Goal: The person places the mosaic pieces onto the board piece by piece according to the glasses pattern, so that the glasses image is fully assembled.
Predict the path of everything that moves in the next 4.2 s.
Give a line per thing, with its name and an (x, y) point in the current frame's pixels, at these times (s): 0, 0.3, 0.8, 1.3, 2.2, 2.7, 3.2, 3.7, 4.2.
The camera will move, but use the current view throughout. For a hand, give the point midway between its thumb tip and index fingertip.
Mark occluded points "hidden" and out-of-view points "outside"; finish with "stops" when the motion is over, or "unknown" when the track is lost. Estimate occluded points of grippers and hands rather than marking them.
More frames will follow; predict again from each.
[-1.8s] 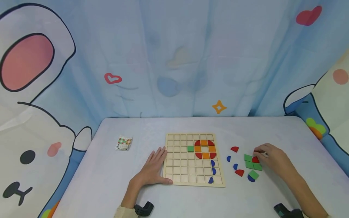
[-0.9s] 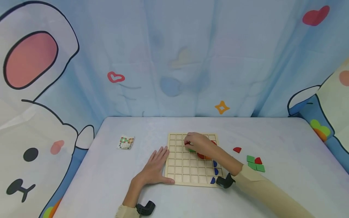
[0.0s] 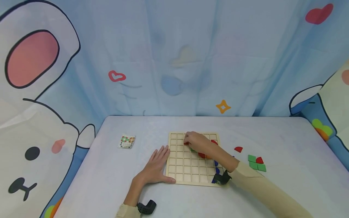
green square tile: (252, 158) (252, 158) (252, 158) (252, 158) (254, 149) (254, 149) (255, 148) (255, 148) (236, 135)
right hand: (196, 143) (203, 143) (231, 145) (253, 150) (261, 150) (261, 150) (261, 150) (261, 150) (243, 137)

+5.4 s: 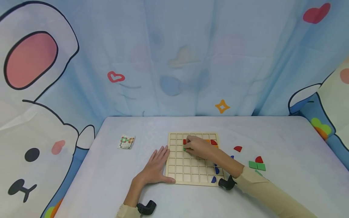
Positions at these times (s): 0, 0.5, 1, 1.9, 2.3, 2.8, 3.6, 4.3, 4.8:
red quarter-circle tile: (238, 148) (238, 148) (238, 148) (238, 148) (238, 148) (238, 148) (240, 147) (229, 141) (196, 152)
right hand: (195, 149) (195, 150) (199, 151) (239, 146) (243, 146) (243, 148) (243, 149) (235, 142) (203, 152)

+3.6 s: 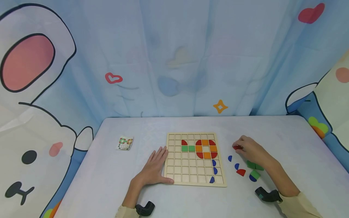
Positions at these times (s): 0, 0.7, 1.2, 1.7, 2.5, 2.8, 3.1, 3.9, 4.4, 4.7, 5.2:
red quarter-circle tile: (238, 147) (227, 141) (194, 152) (185, 153) stops
right hand: (242, 149) (234, 142) (202, 152) (192, 153) (193, 156) (194, 156) (194, 156) (234, 151) (258, 158) (258, 166) (258, 168)

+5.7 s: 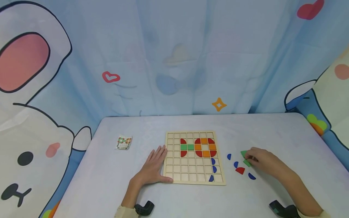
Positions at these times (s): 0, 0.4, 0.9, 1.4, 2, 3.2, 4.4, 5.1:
green square tile: (248, 163) (248, 161) (248, 161) (224, 154) (177, 154) stops
right hand: (253, 161) (252, 164) (252, 164) (229, 157) (187, 154) (190, 155) (251, 155) (252, 155)

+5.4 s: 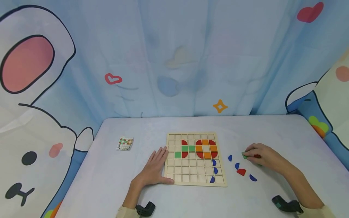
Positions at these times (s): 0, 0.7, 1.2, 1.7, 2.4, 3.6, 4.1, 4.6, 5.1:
green square tile: (245, 156) (218, 143) (183, 143) (177, 143) stops
right hand: (253, 156) (226, 143) (192, 143) (186, 144) (186, 144) (245, 147) (261, 153) (263, 155) (264, 154)

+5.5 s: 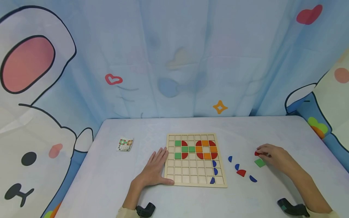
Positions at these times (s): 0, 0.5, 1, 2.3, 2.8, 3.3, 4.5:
red quarter-circle tile: (257, 154) (246, 148) (189, 142) (172, 144) stops
right hand: (265, 155) (252, 149) (199, 145) (183, 146) (205, 154) (245, 152) (263, 164)

